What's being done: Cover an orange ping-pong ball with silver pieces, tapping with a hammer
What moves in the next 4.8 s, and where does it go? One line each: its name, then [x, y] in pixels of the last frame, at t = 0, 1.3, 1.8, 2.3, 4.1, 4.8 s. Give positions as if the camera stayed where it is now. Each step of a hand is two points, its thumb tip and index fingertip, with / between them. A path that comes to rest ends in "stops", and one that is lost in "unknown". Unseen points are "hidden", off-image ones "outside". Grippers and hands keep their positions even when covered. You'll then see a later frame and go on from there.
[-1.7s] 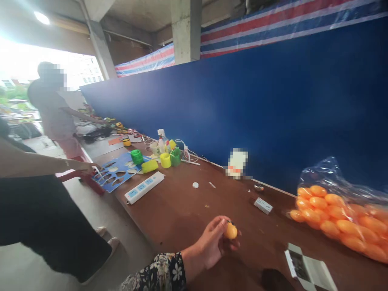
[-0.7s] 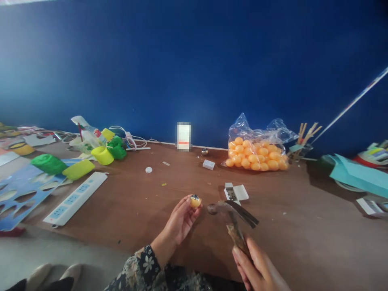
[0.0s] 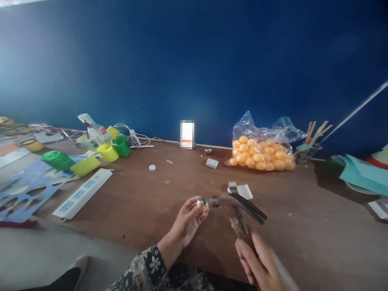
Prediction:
left hand: [202, 204]/[200, 200] [205, 212]/[200, 197] [207, 215]/[203, 201] [210, 216]/[206, 201] [202, 203]/[201, 195] [206, 208]/[201, 203]

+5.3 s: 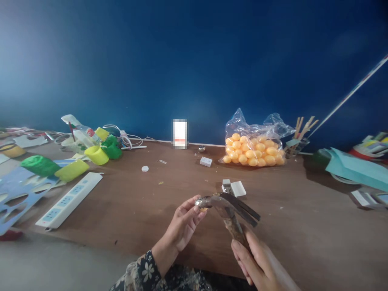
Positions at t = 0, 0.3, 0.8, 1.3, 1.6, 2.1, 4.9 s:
orange ping-pong ball partly covered with silver tacks: [200, 204] [202, 204] [201, 203] [202, 200] [201, 199] [199, 195] [202, 183]
claw hammer with wooden handle: [235, 227] [237, 227] [239, 226] [242, 225] [241, 225] [237, 220] hidden
left hand: [198, 207]/[198, 198] [198, 206]/[198, 196] [198, 203]/[199, 196] [197, 202]/[199, 194] [197, 201]/[200, 197] [194, 192]/[198, 193] [195, 178]/[204, 182]
right hand: [240, 244]/[234, 230] [239, 245]/[235, 229] [238, 240]/[232, 232] [240, 239]/[235, 227] [238, 238]/[234, 224] [234, 230]/[228, 224] unknown

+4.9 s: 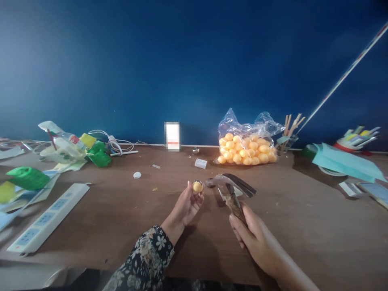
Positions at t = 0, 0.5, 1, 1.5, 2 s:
claw hammer with wooden handle: hidden [234, 207] [229, 207] [257, 199] [283, 204]

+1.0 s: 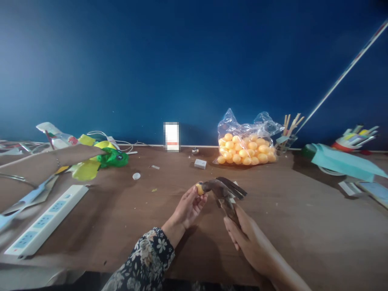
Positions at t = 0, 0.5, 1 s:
claw hammer with wooden handle: [229, 208] [257, 200] [283, 205]
right hand: [227, 218]/[223, 209] [253, 210]/[250, 210] [284, 209]/[285, 205]

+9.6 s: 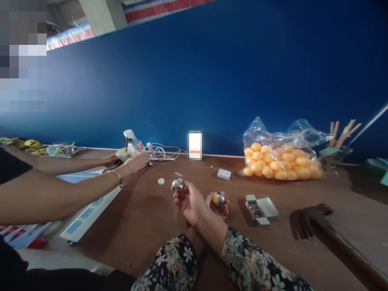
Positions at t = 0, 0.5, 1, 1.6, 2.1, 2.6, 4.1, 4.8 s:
orange ping-pong ball partly covered with silver tacks: hidden [217, 196] [218, 196] [217, 194] [218, 194] [219, 194] [224, 197] [226, 199]
ball fully covered with silver tacks: [178, 187] [217, 161] [213, 156] [216, 154] [222, 155] stops
right hand: [184, 182]/[179, 183] [216, 163]/[218, 160] [212, 154]/[214, 153] [215, 155]/[218, 153] unknown

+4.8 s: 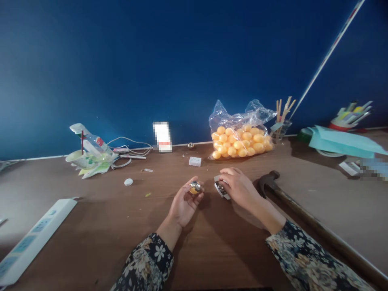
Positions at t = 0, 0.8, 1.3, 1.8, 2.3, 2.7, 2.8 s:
left hand: [191, 186]/[195, 179] [191, 185]/[198, 181] [193, 185]/[196, 179] [193, 185]/[196, 181] [195, 187]/[194, 178] [199, 189]/[196, 180] [199, 190]/[196, 180]
right hand: [221, 181]/[219, 183] [228, 182]/[223, 185] [227, 181]/[223, 185] [227, 170]/[224, 174] [209, 184]/[209, 184] [207, 187]/[208, 188] [207, 187]/[208, 188]

